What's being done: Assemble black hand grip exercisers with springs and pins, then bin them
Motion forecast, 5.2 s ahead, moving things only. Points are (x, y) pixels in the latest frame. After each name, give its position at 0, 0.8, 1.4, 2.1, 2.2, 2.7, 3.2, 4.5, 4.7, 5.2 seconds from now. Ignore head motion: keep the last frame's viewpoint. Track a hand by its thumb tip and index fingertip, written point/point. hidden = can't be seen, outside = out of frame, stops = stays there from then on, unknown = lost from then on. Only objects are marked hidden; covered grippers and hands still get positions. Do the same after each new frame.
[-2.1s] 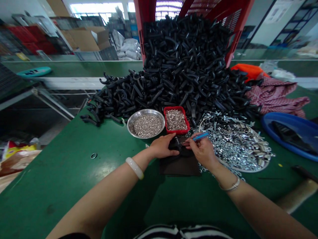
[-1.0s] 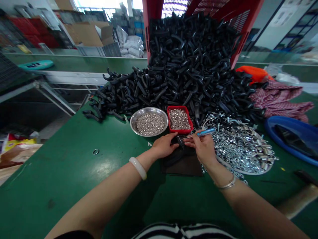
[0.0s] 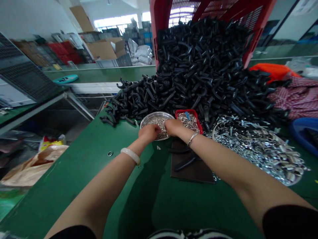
black hand grip exerciser: (184, 157) (184, 157) (193, 156) (192, 156) (192, 156) (190, 157) (190, 156) (184, 157) (187, 158) (192, 157)
left hand: (160, 131)/(159, 131) (162, 129)/(161, 129) (189, 147)/(189, 147) (189, 148)/(188, 147) (189, 148)/(188, 147) (188, 147)/(188, 147) (193, 143)/(191, 145) (184, 147)/(184, 147) (188, 148)/(190, 147) (192, 148)/(193, 148)
right hand: (166, 130)/(166, 130) (180, 129)/(181, 129) (206, 147)/(201, 145) (206, 147)/(200, 145) (206, 147)/(200, 145) (206, 152)/(198, 146) (195, 143)/(193, 143) (196, 155)/(193, 156) (199, 160)/(192, 151) (200, 163)/(194, 153)

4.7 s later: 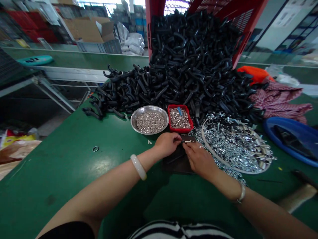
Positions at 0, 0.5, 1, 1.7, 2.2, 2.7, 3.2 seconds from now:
black hand grip exerciser: (178, 151) (184, 150) (186, 150) (187, 150) (192, 148) stops
wooden-handled hammer: (297, 199) (297, 199) (297, 199) (297, 199) (297, 199) (286, 180) (237, 161)
left hand: (179, 141)/(181, 141) (183, 141)/(184, 141) (182, 143)/(182, 143) (182, 144)/(184, 144) (184, 154)/(186, 146) (180, 156)/(187, 146) (180, 156)/(187, 146)

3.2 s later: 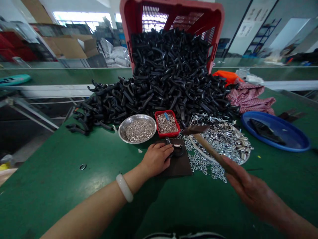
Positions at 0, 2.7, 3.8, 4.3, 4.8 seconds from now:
black hand grip exerciser: (175, 151) (118, 162) stops
wooden-handled hammer: (216, 156) hidden (282, 192) stops
black plastic grip handle: hidden hidden (191, 109) (200, 121) (215, 139)

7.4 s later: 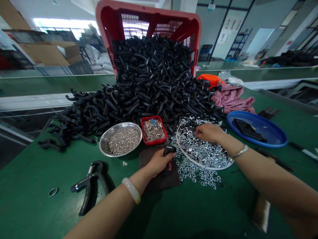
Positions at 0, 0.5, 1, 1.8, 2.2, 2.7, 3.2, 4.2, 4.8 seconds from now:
black plastic grip handle: (168, 155) (168, 156) (168, 156) (168, 156) (168, 157) (168, 157) (167, 157) (182, 155) (183, 158)
left hand: (175, 153)/(171, 156) (175, 155)/(171, 156) (175, 155)/(171, 157) (176, 155)/(171, 157) (176, 155)/(171, 157) (176, 156)/(171, 158) (175, 155)/(171, 157) (179, 156)/(179, 153) (179, 156)/(181, 155)
right hand: (198, 134)/(198, 134) (195, 131)/(192, 129) (200, 128)/(198, 129) (199, 138)/(198, 135) (202, 139)/(194, 135) (200, 133)/(196, 131) (202, 131)/(205, 132) (211, 156)/(208, 151) (207, 155)/(205, 150)

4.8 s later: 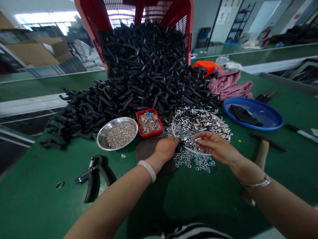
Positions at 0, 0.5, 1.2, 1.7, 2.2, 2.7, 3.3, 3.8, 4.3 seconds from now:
black plastic grip handle: (178, 147) (177, 147) (179, 147) (176, 144) (162, 149) (165, 151) (167, 163) (158, 161) (160, 154)
small steel spring: (198, 139) (199, 141) (195, 142) (195, 142) (172, 141) (174, 139) (168, 136) hidden hidden
left hand: (174, 145)/(177, 144) (175, 150)/(178, 144) (175, 146)/(178, 143) (176, 147)/(174, 143) (168, 142)/(166, 141) (170, 143)/(169, 143) (174, 150)/(176, 152) (165, 149)/(166, 148) (163, 141)/(164, 146)
right hand: (198, 141)/(197, 137) (198, 142)/(197, 139) (195, 142)/(194, 139) (195, 144)/(194, 140) (175, 144)/(174, 139) (176, 142)/(176, 135) (167, 139)/(165, 134) (181, 128)/(178, 125) (186, 143)/(183, 140)

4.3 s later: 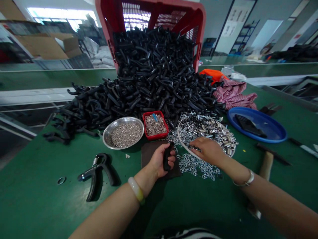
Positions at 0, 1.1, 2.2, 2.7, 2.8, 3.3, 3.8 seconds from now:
black plastic grip handle: (167, 157) (168, 157) (162, 148) (166, 146) (165, 147) (162, 151) (162, 152)
small steel spring: hidden hidden (168, 139) (163, 134) (161, 137) (160, 139) (162, 141)
left hand: (170, 144)/(172, 149) (171, 140)/(173, 146) (162, 153)/(168, 155) (174, 146)/(170, 143) (172, 143)/(167, 144) (169, 142)/(165, 147) (169, 143)/(166, 148)
right hand: (192, 149)/(190, 145) (219, 137)/(211, 133) (171, 167)/(162, 153) (177, 139)/(177, 159) (176, 140)/(176, 156) (170, 142)/(171, 148) (173, 143)/(174, 152)

